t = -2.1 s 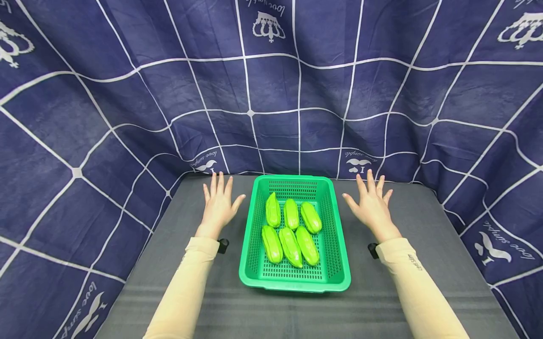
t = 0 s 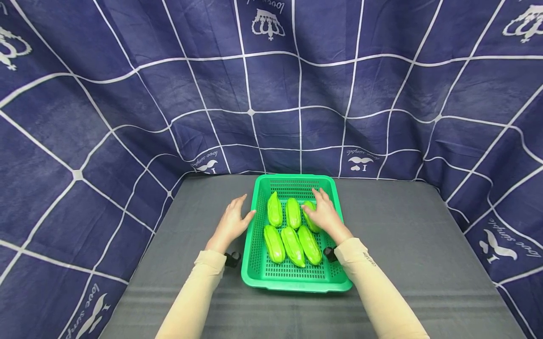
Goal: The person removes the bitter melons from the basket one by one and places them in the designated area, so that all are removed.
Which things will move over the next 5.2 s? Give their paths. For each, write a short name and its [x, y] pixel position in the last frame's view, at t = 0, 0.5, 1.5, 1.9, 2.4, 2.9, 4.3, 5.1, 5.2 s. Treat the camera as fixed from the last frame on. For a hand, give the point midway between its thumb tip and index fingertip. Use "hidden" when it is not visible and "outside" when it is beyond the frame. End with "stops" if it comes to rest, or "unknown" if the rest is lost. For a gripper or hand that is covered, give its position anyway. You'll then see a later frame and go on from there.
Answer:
green bitter melon: [311, 217] [311, 217] [311, 214] [312, 212] [314, 199] [339, 187] [353, 215] stops
right hand: [305, 197] [307, 207] [309, 213] [310, 212] [312, 199] [341, 185] [354, 215] stops

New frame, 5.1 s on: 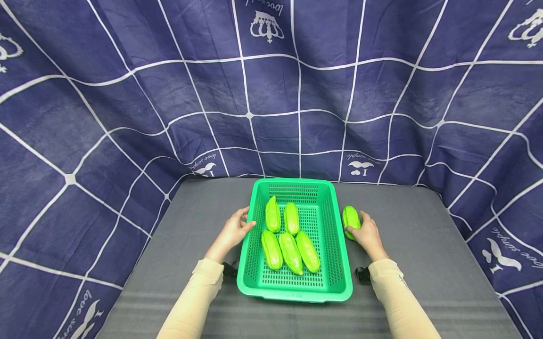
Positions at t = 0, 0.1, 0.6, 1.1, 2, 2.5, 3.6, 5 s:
green bitter melon: [308, 251] [308, 251] [308, 251] [308, 251] [308, 251] [308, 251] [308, 248] [354, 197]
right hand: [355, 221] [355, 221] [358, 210] [348, 191] [306, 216] [303, 231] [303, 243] [357, 192]

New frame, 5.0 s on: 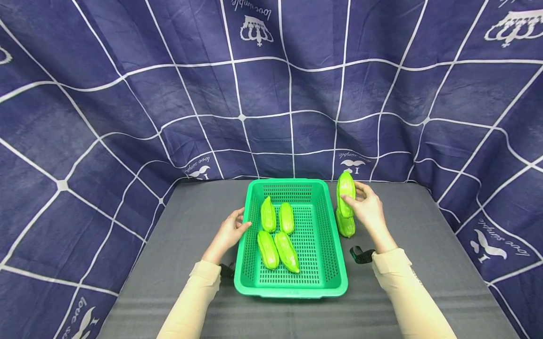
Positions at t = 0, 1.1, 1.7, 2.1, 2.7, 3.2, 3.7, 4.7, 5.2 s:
green bitter melon: [346, 194] [362, 214] [361, 219] stops
right hand: [349, 189] [365, 210] [366, 215] [365, 217] [364, 217] [372, 209] [357, 192] [297, 194] [287, 208]

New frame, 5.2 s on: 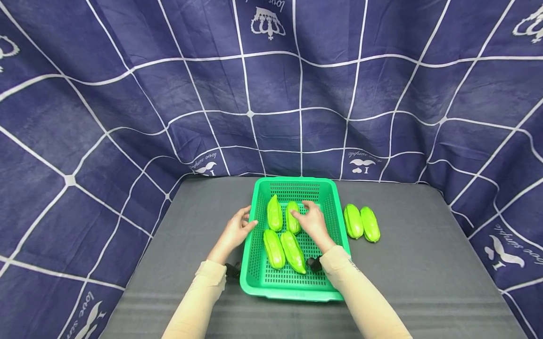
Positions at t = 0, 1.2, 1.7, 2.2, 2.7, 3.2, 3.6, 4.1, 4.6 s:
green bitter melon: [293, 218] [294, 217] [297, 211] [306, 197] [330, 190] [353, 191] [374, 199] [390, 213] [389, 226]
right hand: [295, 207] [293, 218] [296, 212] [309, 198] [332, 192] [358, 193] [380, 201] [396, 217] [398, 229]

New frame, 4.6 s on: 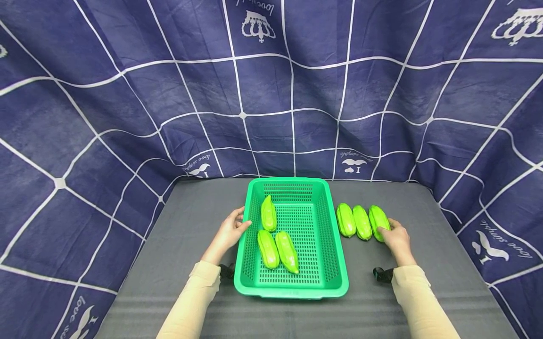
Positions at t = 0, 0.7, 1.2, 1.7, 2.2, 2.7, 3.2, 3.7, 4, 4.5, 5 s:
right hand: [389, 226] [388, 228] [390, 224] [383, 203] [344, 196] [312, 203] [289, 218] [283, 232] [281, 238] [283, 244] [283, 246]

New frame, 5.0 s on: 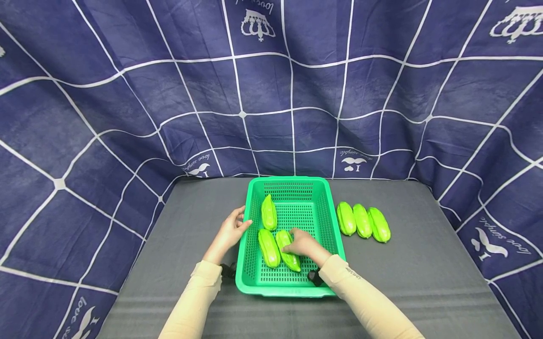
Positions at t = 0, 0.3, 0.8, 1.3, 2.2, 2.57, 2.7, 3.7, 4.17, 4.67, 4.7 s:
green bitter melon: [288, 250] [287, 246] [287, 232] [296, 220] [346, 211] [358, 229] [359, 237] [358, 259] stops
right hand: [284, 245] [283, 241] [284, 225] [296, 212] [348, 203] [361, 222] [361, 228] [360, 253] stops

